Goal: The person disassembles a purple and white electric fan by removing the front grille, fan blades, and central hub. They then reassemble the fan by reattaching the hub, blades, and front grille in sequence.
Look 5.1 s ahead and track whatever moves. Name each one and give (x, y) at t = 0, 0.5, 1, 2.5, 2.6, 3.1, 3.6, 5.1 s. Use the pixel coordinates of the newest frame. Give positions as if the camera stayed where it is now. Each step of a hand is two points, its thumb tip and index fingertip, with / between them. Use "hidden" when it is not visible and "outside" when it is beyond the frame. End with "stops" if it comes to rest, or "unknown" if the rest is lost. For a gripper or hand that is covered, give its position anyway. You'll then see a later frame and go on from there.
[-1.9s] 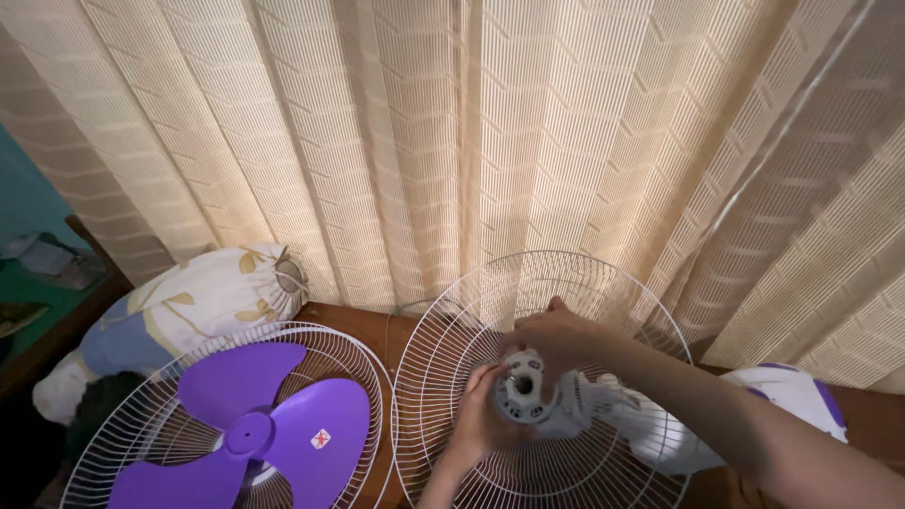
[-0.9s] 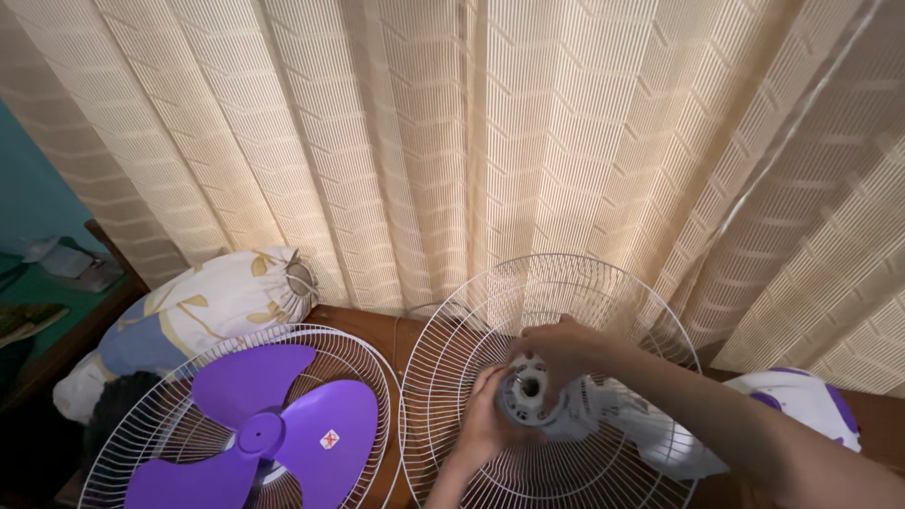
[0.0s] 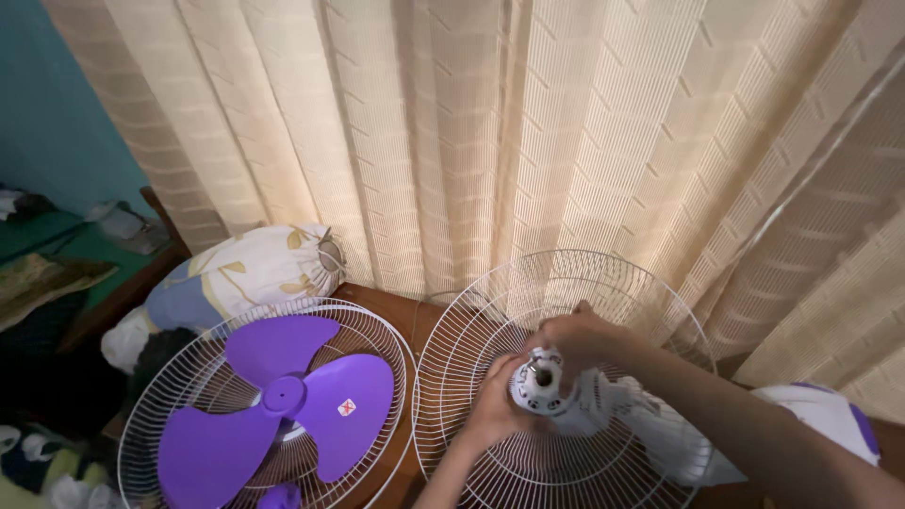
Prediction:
left hand: (546, 432)/(530, 358) (551, 435)/(533, 359) (537, 401)/(529, 368) (544, 403)/(525, 366) (537, 396)/(527, 362) (538, 395)/(516, 358) (538, 398)/(532, 373) (537, 405)/(524, 376)
right hand: (573, 400)/(535, 366) (569, 400)/(548, 384) (563, 404)/(539, 373) (556, 409)/(540, 371) (558, 409)/(544, 366) (566, 399)/(546, 370) (569, 398)/(542, 369) (551, 409)/(543, 370)

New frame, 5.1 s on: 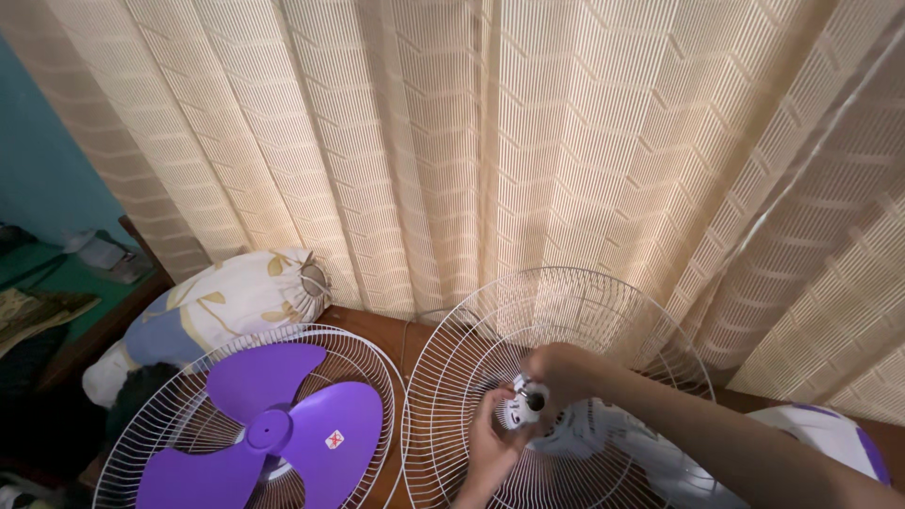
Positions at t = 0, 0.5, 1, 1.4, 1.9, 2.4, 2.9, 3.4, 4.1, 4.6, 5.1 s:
left hand: (534, 428)/(520, 398) (535, 427)/(525, 401) (538, 428)/(528, 397) (538, 432)/(523, 392) (542, 431)/(524, 396) (541, 429)/(525, 395) (538, 430)/(522, 393) (525, 430)/(524, 391) (545, 428)/(521, 396) (538, 427)/(522, 397) (436, 484)/(423, 454)
right hand: (549, 431)/(538, 390) (559, 427)/(531, 396) (545, 435)/(542, 394) (556, 428)/(530, 387) (564, 426)/(527, 394) (563, 427)/(526, 395) (548, 433)/(541, 385) (532, 434)/(541, 384) (565, 423)/(543, 392) (570, 418)/(544, 376) (532, 413)/(515, 346)

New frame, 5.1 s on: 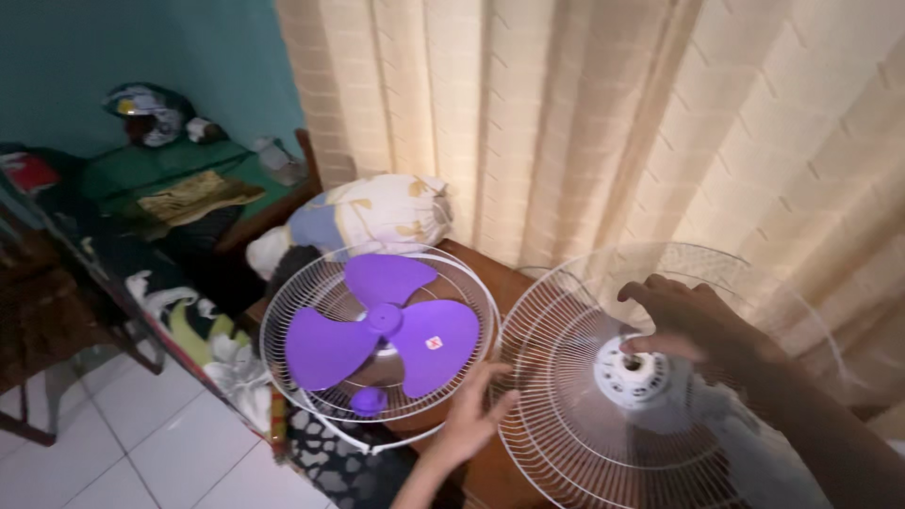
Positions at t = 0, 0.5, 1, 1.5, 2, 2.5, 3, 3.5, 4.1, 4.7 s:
purple three-blade fan propeller: (383, 320) (379, 312) (377, 315) (393, 283) (515, 264) (633, 332) (633, 336) (624, 333) (621, 335) (625, 344)
left hand: (514, 394)/(506, 369) (346, 384)/(328, 343) (337, 368)/(350, 331) (325, 344)/(346, 308) (421, 326)/(440, 285) (517, 345)/(547, 311) (518, 339)/(553, 309) (516, 350)/(551, 312) (613, 334)/(615, 315) (617, 332)/(619, 330)
right hand: (623, 356)/(619, 298) (446, 342)/(452, 302) (426, 328)/(444, 291) (454, 289)/(462, 279) (602, 292)/(599, 287) (722, 404)/(730, 387) (715, 406)/(711, 401) (700, 396)/(704, 391) (681, 368)/(692, 336) (645, 368)/(650, 325)

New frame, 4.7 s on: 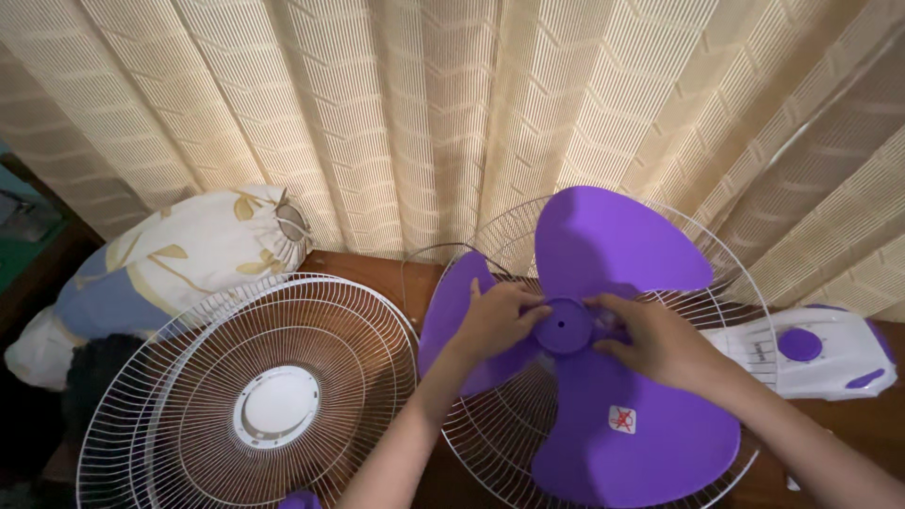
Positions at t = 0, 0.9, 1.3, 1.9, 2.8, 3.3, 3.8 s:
left hand: (547, 312)/(546, 306) (546, 327)/(535, 341) (548, 333)/(539, 347) (560, 321)/(558, 311) (550, 335)/(531, 337) (545, 335)/(531, 345) (559, 416)/(535, 379)
right hand: (593, 349)/(580, 299) (605, 332)/(560, 297) (602, 332)/(555, 302) (622, 366)/(613, 330) (616, 322)/(568, 301) (589, 303)/(553, 305) (605, 301)/(554, 289)

